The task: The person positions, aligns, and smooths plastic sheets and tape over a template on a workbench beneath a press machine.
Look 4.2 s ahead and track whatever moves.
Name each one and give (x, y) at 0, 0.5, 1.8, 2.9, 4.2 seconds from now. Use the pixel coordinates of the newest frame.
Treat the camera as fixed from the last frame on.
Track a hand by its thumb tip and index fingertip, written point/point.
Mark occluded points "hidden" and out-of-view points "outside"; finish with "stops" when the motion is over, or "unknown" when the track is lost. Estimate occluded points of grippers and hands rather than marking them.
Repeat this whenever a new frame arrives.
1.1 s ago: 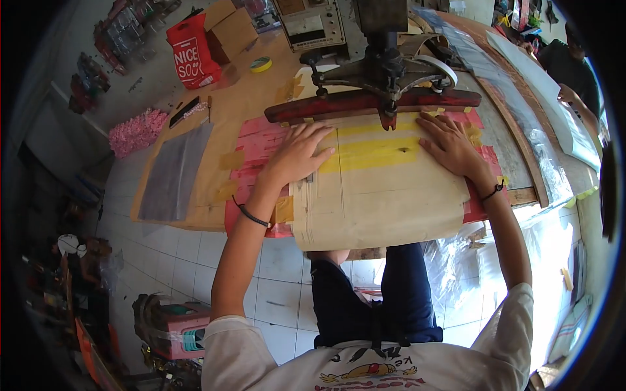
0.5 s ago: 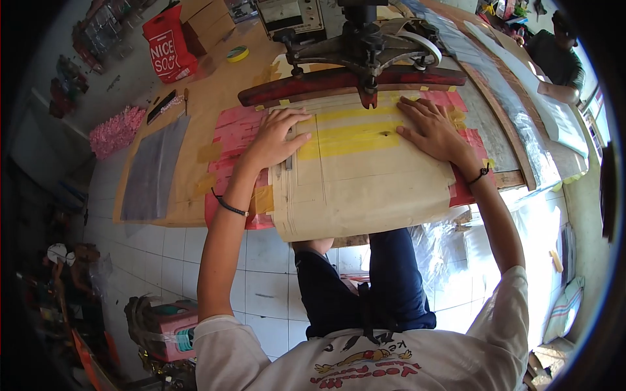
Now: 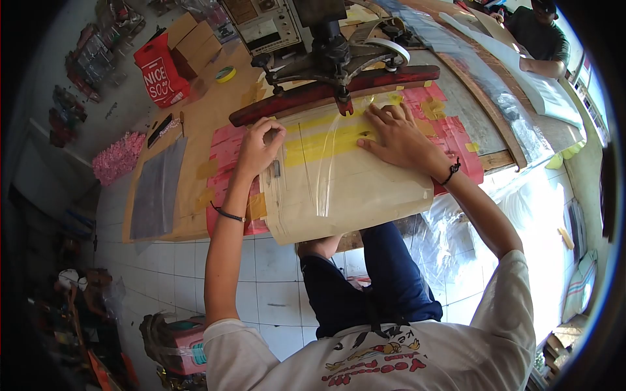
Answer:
clear plastic sheet: (335, 159) (331, 164) (351, 159) (337, 163) (375, 197)
left hand: (283, 133)/(281, 131) (277, 131)/(275, 129) (280, 131)/(276, 140) (272, 129)/(268, 141) (304, 179)/(303, 187)
right hand: (363, 143)/(371, 112) (352, 178)/(363, 139) (420, 109)/(419, 111) (406, 133)/(408, 120) (451, 174)/(450, 164)

